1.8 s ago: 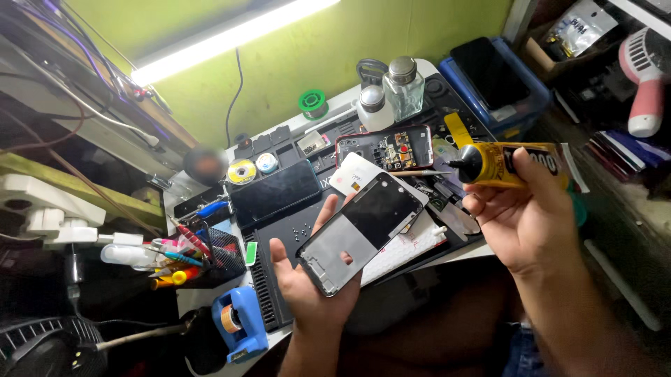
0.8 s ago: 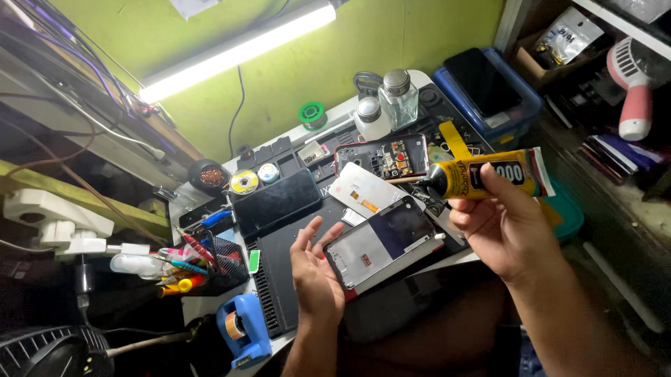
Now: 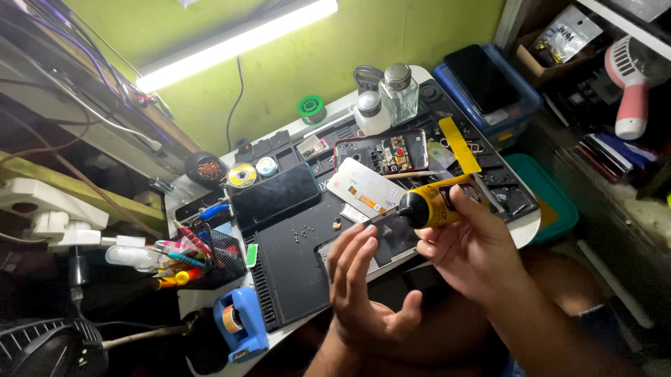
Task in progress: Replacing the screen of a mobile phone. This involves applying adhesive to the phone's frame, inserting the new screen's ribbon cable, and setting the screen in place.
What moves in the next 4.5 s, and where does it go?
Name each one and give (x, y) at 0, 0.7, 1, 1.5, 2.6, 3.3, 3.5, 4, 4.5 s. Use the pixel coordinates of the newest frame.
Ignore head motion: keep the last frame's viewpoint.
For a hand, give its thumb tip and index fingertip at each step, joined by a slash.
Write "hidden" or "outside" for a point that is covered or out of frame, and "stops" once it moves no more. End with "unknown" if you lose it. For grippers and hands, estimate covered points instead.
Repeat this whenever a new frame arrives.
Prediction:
yellow adhesive tube: (440, 204) (366, 266) (372, 258) (383, 268) (392, 280) (395, 290) stops
small white tube cap: (438, 232) (438, 232) (439, 230) (442, 224) (454, 226) (433, 233) (435, 233) (438, 235) (445, 242)
left hand: (414, 292)/(370, 236) (348, 270)/(350, 229) (383, 268)/(384, 243) (400, 276)/(403, 257) (408, 289)/(402, 255) (415, 299)/(408, 256) (414, 298)/(410, 256) (416, 300)/(411, 258) (422, 292)/(397, 247)
right hand: (453, 194)/(432, 201) (445, 244)/(443, 234) (434, 233)/(431, 228) (437, 226)/(438, 230) (449, 224)/(441, 217) (429, 234)/(423, 226) (429, 236)/(423, 229) (432, 237)/(426, 230) (435, 244)/(434, 243)

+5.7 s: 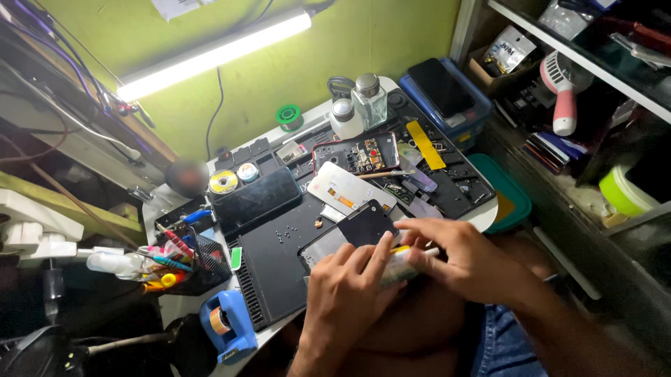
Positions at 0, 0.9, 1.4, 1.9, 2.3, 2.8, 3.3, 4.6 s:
yellow adhesive tube: (396, 265) (437, 158) stops
black and silver phone frame: (347, 234) (347, 234) (347, 234) (347, 234) (367, 222) (365, 227) (346, 219) (326, 208)
replacement phone screen with ribbon cable: (349, 191) (349, 191) (349, 191) (349, 191) (349, 191) (349, 191) (349, 191) (362, 170)
small white tube cap: (431, 252) hidden hidden hidden (471, 199) stops
left hand: (411, 275)/(393, 234) (369, 268)/(332, 201) (353, 272)/(324, 201) (352, 266)/(321, 197) (372, 256)/(303, 200) (335, 236)/(326, 208) (286, 229)/(322, 204) (280, 229)/(311, 194)
right hand: (408, 247)/(416, 251) (453, 168)/(461, 166) (461, 163)/(474, 158) (455, 191)/(453, 183) (421, 276)/(368, 217) (428, 238)/(368, 209) (409, 192)/(383, 174) (371, 195)/(378, 185)

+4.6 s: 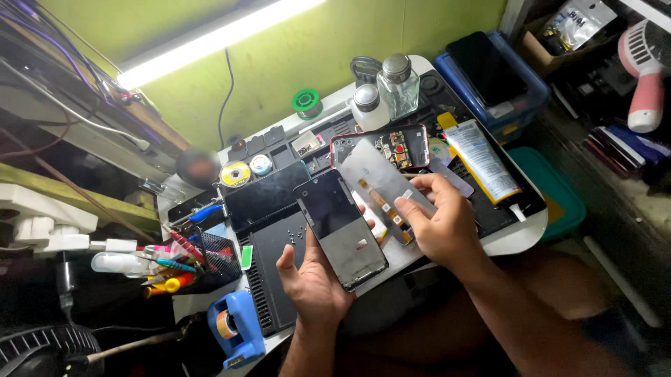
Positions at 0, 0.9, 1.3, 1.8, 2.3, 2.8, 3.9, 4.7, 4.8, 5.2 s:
replacement phone screen with ribbon cable: (386, 191) (419, 191) (431, 197) (420, 199) (424, 199) (434, 194) (430, 207) (388, 236) (391, 234) (396, 227)
left hand: (290, 244)/(327, 203) (313, 239)/(352, 213) (313, 232)/(344, 210) (314, 228)/(348, 213) (313, 229)/(351, 219) (315, 231)/(355, 220) (316, 236)/(343, 217) (323, 242)/(342, 212) (324, 243)/(343, 211) (329, 243)/(342, 211)
right hand: (397, 205)/(406, 192) (422, 193)/(413, 170) (442, 184)/(427, 147) (437, 197)/(403, 169) (443, 194)/(393, 178) (446, 208)/(397, 184) (436, 242)/(410, 207) (386, 259)/(376, 247) (388, 259)/(374, 249) (406, 257)/(387, 239)

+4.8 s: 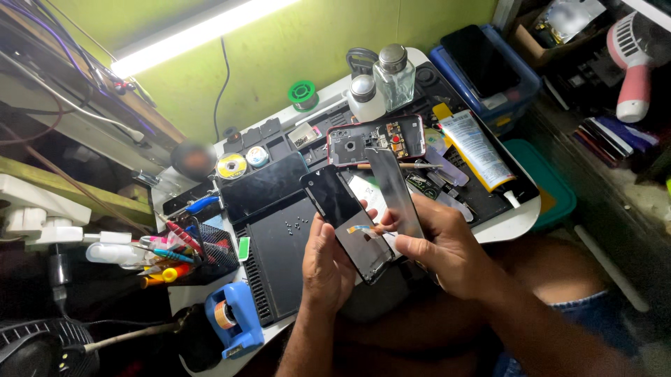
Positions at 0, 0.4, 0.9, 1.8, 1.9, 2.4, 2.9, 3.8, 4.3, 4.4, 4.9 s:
black and silver phone frame: (346, 224) (347, 224) (347, 224) (352, 242) (353, 242) (353, 241) (355, 240) (356, 241) (357, 243) stops
replacement phone screen with ribbon cable: (396, 201) (403, 195) (403, 208) (388, 223) (388, 222) (393, 226) (397, 224) (403, 228) (404, 226) (404, 227) (400, 236)
left hand: (324, 228)/(342, 198) (329, 228)/(341, 197) (333, 232)/(340, 198) (351, 256)/(347, 201) (351, 257)/(353, 213) (352, 256)/(347, 202) (355, 255)/(345, 200) (354, 257)/(345, 201) (353, 259)/(349, 202) (349, 256)/(350, 204) (343, 247)/(355, 226)
right hand: (389, 238)/(375, 230) (406, 237)/(387, 222) (404, 243)/(397, 183) (398, 280)/(393, 197) (397, 281)/(392, 194) (401, 281)/(391, 188) (405, 288)/(390, 204) (414, 290)/(396, 208) (409, 285)/(396, 204) (410, 284)/(396, 206) (416, 302)/(395, 210)

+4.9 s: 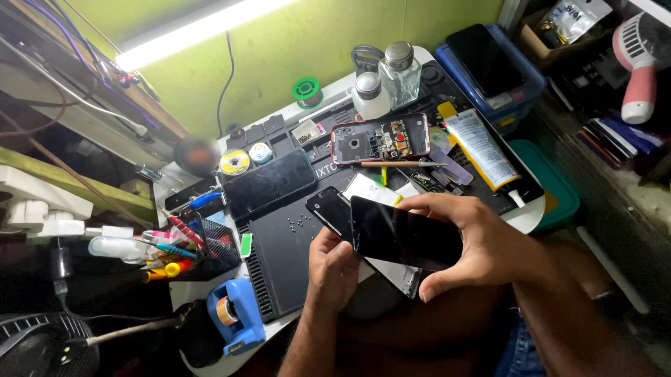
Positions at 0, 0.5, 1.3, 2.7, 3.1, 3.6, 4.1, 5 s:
black and silver phone frame: (365, 243) (367, 240) (368, 240) (372, 245) (374, 242) (376, 249) (388, 249) (392, 249)
replacement phone screen with ribbon cable: (406, 234) (412, 216) (414, 228) (405, 229) (412, 211) (402, 232) (393, 241) (394, 245)
left hand: (347, 244)/(359, 224) (354, 246)/(358, 203) (357, 249)/(359, 204) (365, 259)/(366, 204) (366, 261)/(359, 204) (381, 267)/(376, 238) (393, 278)/(371, 220) (396, 281)/(371, 214)
right hand: (422, 300)/(400, 208) (424, 270)/(396, 196) (428, 273)/(392, 191) (411, 267)/(384, 207) (415, 272)/(404, 190) (408, 290)/(399, 206) (402, 303)/(388, 210) (409, 301)/(386, 210)

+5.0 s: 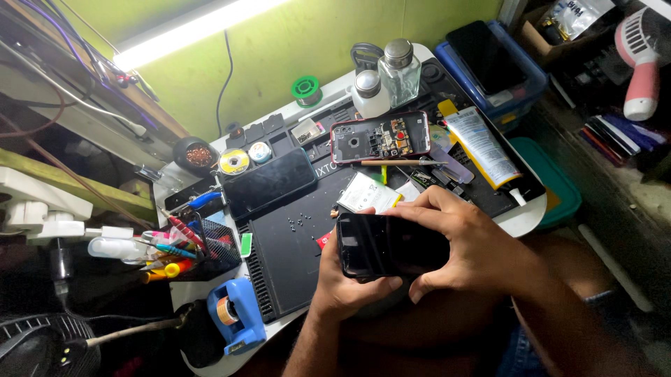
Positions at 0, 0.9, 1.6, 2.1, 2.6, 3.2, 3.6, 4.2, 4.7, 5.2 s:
black and silver phone frame: (392, 249) (394, 252) (387, 246) (384, 247) (375, 243) (360, 236) (356, 230) (355, 235) (350, 247) (352, 249)
replacement phone screen with ribbon cable: (394, 245) (396, 249) (387, 243) (384, 244) (374, 240) (360, 232) (356, 226) (355, 232) (350, 245) (352, 248)
left hand: (397, 281)/(371, 214) (400, 284)/(376, 216) (391, 278)/(364, 211) (390, 271)/(359, 207) (388, 270)/(360, 206) (358, 257)/(348, 205) (339, 246)/(335, 202) (335, 249)/(336, 203) (316, 259)/(341, 201) (311, 257)/(350, 202)
right hand: (410, 301)/(386, 210) (415, 302)/(381, 212) (406, 302)/(388, 203) (388, 302)/(374, 236) (369, 315)/(349, 237) (414, 301)/(389, 249) (399, 253)/(404, 234) (396, 264)/(404, 246) (398, 261)/(407, 249) (399, 268)/(406, 263)

